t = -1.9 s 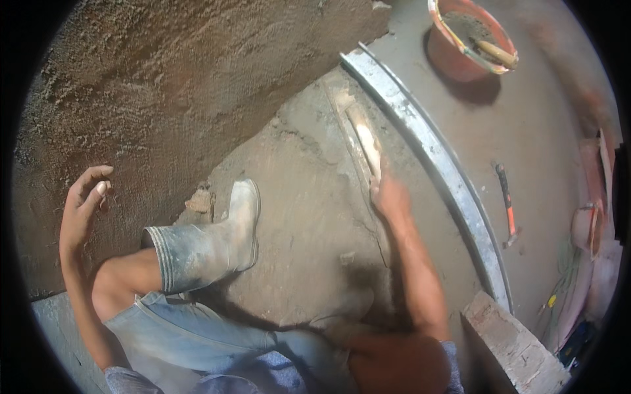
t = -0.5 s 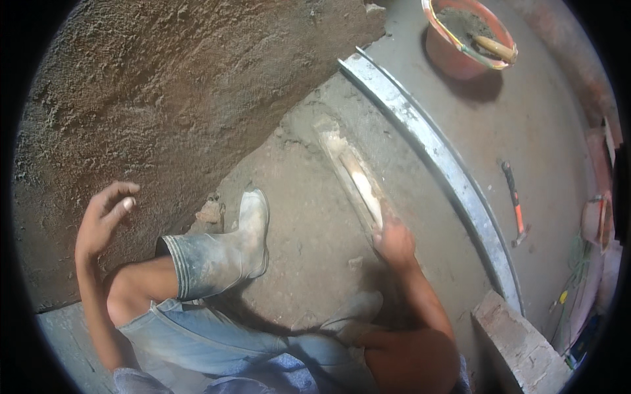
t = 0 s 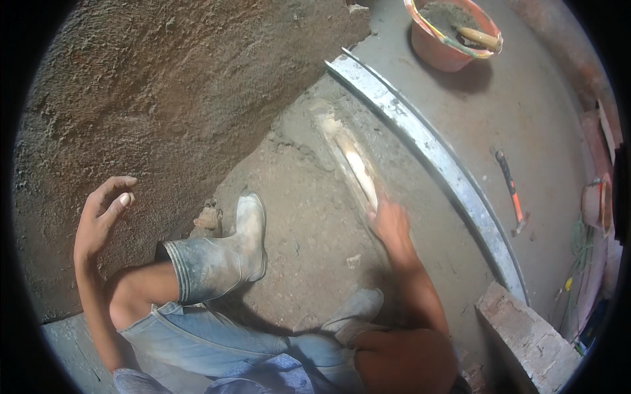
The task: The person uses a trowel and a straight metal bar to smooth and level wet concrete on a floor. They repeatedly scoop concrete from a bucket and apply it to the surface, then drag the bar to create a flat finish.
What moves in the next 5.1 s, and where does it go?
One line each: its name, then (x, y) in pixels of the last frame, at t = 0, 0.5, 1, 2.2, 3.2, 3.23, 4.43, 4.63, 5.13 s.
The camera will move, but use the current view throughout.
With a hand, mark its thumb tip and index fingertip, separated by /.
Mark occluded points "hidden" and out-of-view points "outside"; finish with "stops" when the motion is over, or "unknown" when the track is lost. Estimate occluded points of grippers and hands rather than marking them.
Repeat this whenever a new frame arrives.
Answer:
long wooden float trowel: (363, 179) (351, 187) (359, 177) (393, 201) (440, 284) (442, 288) (424, 382) (420, 326) (417, 232)
left hand: (129, 200)/(134, 188) (127, 187)/(133, 174) (135, 196)/(140, 182) (139, 188)/(146, 174) (268, 160)/(261, 136) (279, 161)/(271, 137) (302, 384)/outside outside outside
right hand: (371, 209)/(380, 182) (364, 209)/(361, 177) (363, 194)/(372, 169) (395, 231)/(410, 207) (431, 312)/(449, 298) (430, 318)/(448, 305) outside (397, 325)/(385, 323) (420, 226)/(412, 235)

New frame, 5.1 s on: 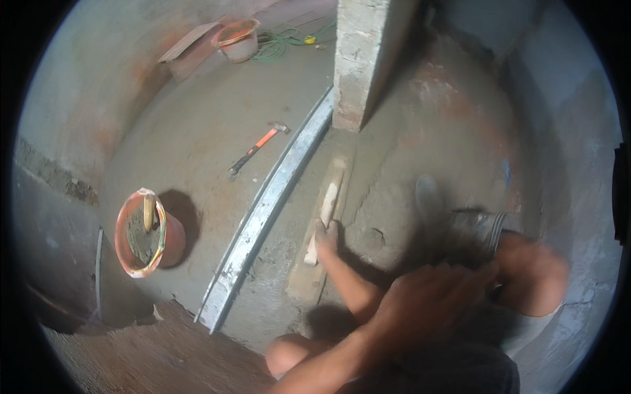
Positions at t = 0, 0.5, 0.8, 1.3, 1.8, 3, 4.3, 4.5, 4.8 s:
long wooden float trowel: (322, 221) (325, 209) (331, 218) (314, 218) (316, 213) (309, 213) (354, 189) (303, 250) (285, 263)
left hand: (470, 296)/(490, 263) (464, 282)/(478, 251) (460, 268)/(471, 240) (450, 270)/(459, 239) (439, 262)/(444, 232) (508, 253)/(507, 249) (450, 209)/(445, 210) (450, 201)/(449, 206) (442, 219)/(436, 214)
right hand: (316, 221)/(328, 222) (316, 214)/(328, 215) (321, 227)/(330, 227) (303, 224)/(317, 225) (308, 215)/(316, 218) (333, 248)/(328, 234) (369, 183)/(356, 173) (330, 236)/(317, 225) (301, 257)/(290, 246)

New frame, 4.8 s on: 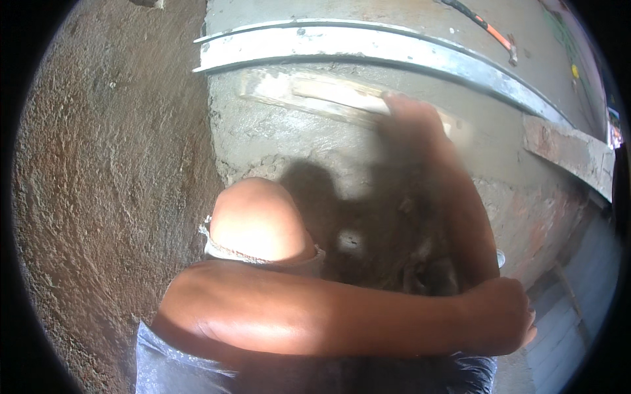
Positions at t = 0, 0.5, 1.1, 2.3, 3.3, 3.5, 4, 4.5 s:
long wooden float trowel: (363, 101) (496, 160) (401, 123) (328, 111) (502, 160) (511, 173) (504, 184) (493, 208)
left hand: (510, 337)/(512, 325) (502, 318)/(512, 306) (452, 359)/(455, 325) (413, 379)/(390, 363) (484, 280)/(481, 233) (492, 268)/(490, 221) (503, 272)/(508, 220) (501, 279)/(507, 224)
right hand: (384, 122)/(390, 99) (501, 181)/(508, 170) (431, 150)/(428, 120) (353, 120)/(342, 101) (507, 179)/(511, 166) (513, 193)/(517, 183) (499, 209)/(506, 202) (490, 233)/(495, 229)

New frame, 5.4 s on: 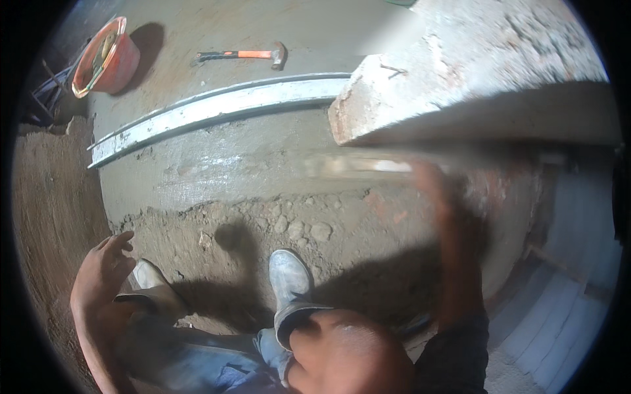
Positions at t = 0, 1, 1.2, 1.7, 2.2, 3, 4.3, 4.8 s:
long wooden float trowel: (396, 166) (357, 163) (392, 173) (323, 161) (229, 211) (234, 148) (320, 152) (205, 179)
left hand: (125, 269)/(123, 239) (130, 290)/(124, 256) (128, 312)/(120, 279) (128, 332)/(116, 311) (135, 330)/(120, 305) (137, 355)/(124, 336) (129, 336)/(116, 310) (141, 353)/(125, 324)
right hand: (403, 174)/(401, 159) (372, 175)/(373, 166) (417, 182)/(421, 169) (344, 173)/(346, 158) (238, 211)/(239, 196) (249, 154)/(254, 137) (337, 166)/(344, 152) (223, 188)/(227, 171)

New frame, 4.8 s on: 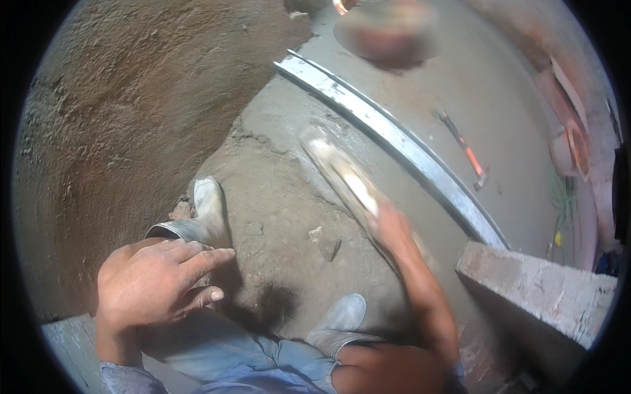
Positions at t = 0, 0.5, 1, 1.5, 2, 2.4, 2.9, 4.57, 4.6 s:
long wooden float trowel: (363, 195) (316, 133) (403, 215) (438, 283) (424, 331) outside (399, 315) (432, 287) (432, 288)
left hand: (218, 302)/(221, 255) (206, 308)/(200, 265) (241, 294)/(227, 240) (270, 286)/(295, 240) (295, 264)/(324, 227) (346, 237)/(364, 208) (296, 325)/(309, 295) (265, 316)/(291, 279) (271, 314)/(299, 276)
right hand: (371, 218)/(382, 208) (325, 147)/(333, 142) (405, 232)/(416, 227) (436, 301)/(445, 300) (410, 343)/(419, 343) (353, 393)/(363, 392) (394, 331)/(407, 323) (429, 305)/(439, 300) (428, 306)/(438, 302)

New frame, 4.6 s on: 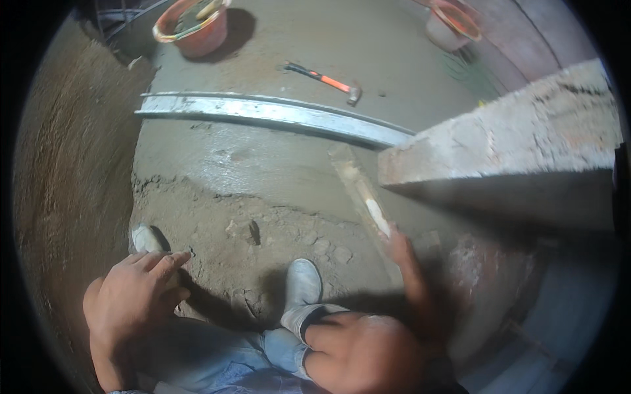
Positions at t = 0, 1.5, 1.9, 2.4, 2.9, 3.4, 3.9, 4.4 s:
long wooden float trowel: (376, 216) (374, 264) (381, 214) (405, 220) (222, 161) (297, 185) (459, 226) (274, 182)
left hand: (182, 301)/(185, 258) (208, 249)/(218, 216) (203, 251)/(212, 217) (170, 279)/(168, 244) (169, 310)/(162, 271) (157, 301)/(143, 267) (161, 285)/(158, 254) (168, 283)/(163, 247)
right hand: (382, 233)/(391, 225) (368, 281)/(375, 279) (389, 232)/(398, 220) (408, 235)/(415, 222) (230, 166)/(232, 154) (307, 192)/(309, 181) (469, 233)/(469, 230) (291, 188)/(292, 184)

